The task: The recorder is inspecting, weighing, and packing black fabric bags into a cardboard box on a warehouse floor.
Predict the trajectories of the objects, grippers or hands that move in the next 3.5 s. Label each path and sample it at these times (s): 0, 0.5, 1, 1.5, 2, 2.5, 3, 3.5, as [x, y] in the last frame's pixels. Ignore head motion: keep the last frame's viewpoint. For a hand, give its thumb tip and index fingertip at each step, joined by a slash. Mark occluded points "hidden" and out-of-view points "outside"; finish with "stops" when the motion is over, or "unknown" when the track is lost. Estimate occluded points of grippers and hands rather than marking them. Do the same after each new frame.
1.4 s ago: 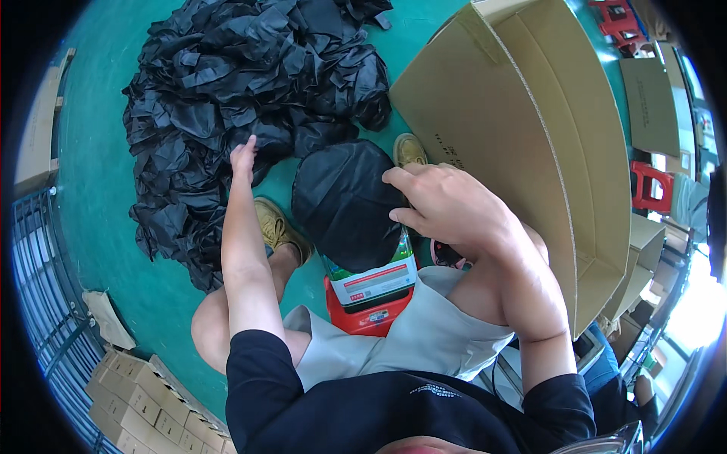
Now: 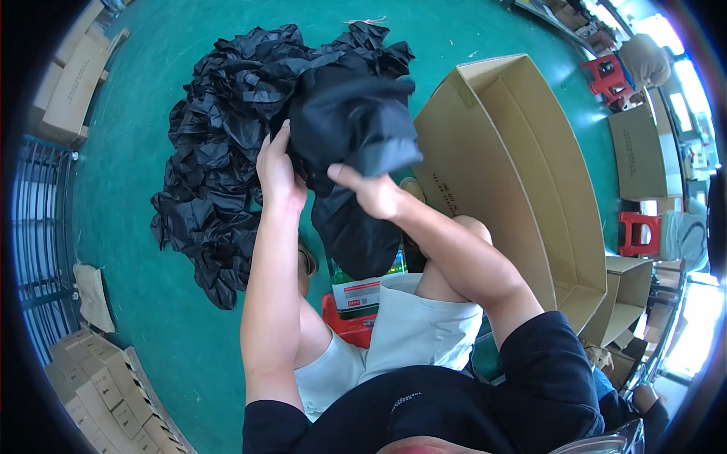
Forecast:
black fabric bag: [346, 119] [323, 150] [331, 160] [334, 164] [346, 176] [353, 181] [365, 152] [362, 153]
left hand: [283, 123]/[288, 118] [257, 122]/[270, 109] [311, 134]/[323, 130] [325, 138]/[326, 134] [312, 133]/[327, 137] [298, 137]/[316, 143] [300, 126]/[316, 130] [281, 113]/[310, 118]
right hand: [334, 171]/[325, 158] [372, 151]/[369, 129] [347, 148]/[360, 97] [365, 127]/[355, 105] [359, 123]/[353, 126] [388, 120]/[371, 134] [418, 97]/[396, 107] [424, 97]/[396, 107]

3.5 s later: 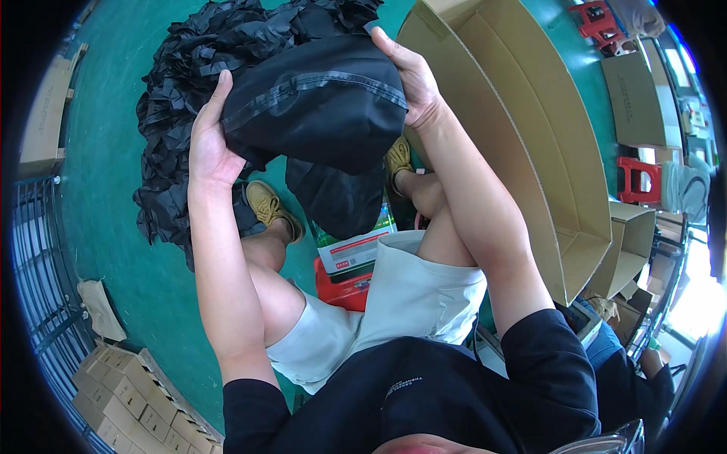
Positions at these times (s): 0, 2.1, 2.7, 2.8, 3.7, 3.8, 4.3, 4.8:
black fabric bag: [316, 102] [312, 99] [282, 103] [280, 107] [285, 85] [285, 85] [298, 79] [300, 81]
left hand: [221, 77]/[254, 75] [244, 81]/[266, 85] [185, 80]/[208, 67] [180, 81]/[206, 67] [178, 84]/[201, 69] [178, 84]/[201, 69] [175, 86]/[192, 71] [184, 82]/[204, 68]
right hand: [383, 30]/[350, 44] [354, 39]/[354, 33] [340, 57]/[333, 48] [338, 69]/[334, 65] [351, 38]/[353, 37] [354, 37]/[354, 38] [368, 26]/[354, 31] [371, 62]/[358, 49]

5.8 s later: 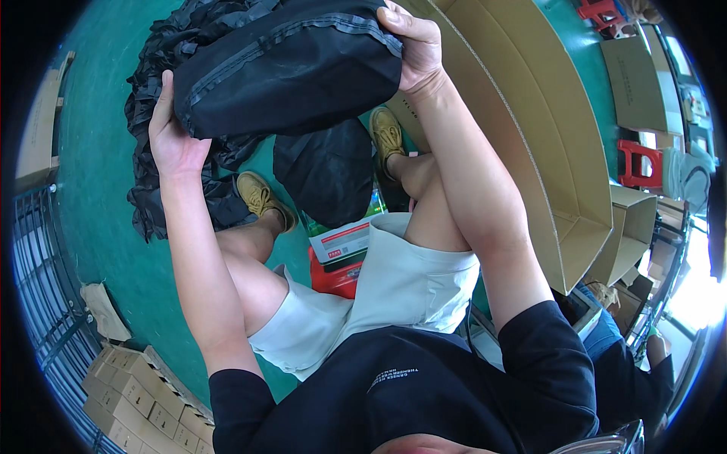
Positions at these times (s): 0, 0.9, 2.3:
black fabric bag: [290, 68] [320, 179] [327, 158]
left hand: [163, 82]/[185, 66] [243, 161]/[254, 168] [279, 160]/[268, 163]
right hand: [386, 5]/outside [370, 142]/[364, 146] [368, 128]/[376, 129]

